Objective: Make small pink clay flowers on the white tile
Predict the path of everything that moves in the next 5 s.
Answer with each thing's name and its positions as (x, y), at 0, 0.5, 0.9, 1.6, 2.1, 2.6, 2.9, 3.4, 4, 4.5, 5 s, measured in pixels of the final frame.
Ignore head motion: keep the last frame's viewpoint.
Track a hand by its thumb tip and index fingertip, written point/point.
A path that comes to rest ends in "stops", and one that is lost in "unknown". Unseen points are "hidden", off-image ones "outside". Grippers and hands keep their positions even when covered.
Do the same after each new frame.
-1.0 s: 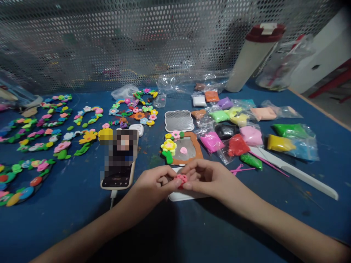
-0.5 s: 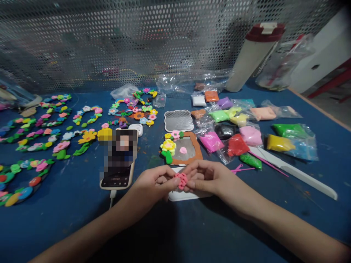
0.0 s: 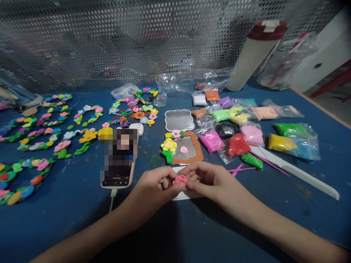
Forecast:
left hand: (185, 183)/(179, 190) (185, 180)/(179, 193) (184, 180)/(179, 193) (184, 183)/(174, 196) (183, 182)/(179, 193) (175, 167)/(176, 191) (183, 179)/(180, 194) (178, 172)/(175, 190) (184, 180)/(181, 189) (176, 171)/(179, 185) (174, 177)/(175, 188)
right hand: (184, 184)/(182, 178) (185, 184)/(182, 179) (185, 187)/(181, 179) (184, 180)/(180, 180) (184, 189)/(181, 181) (189, 166)/(188, 179) (184, 180)/(183, 179) (184, 179)/(183, 181) (181, 192)/(177, 181) (187, 176)/(184, 176) (189, 153)/(184, 153)

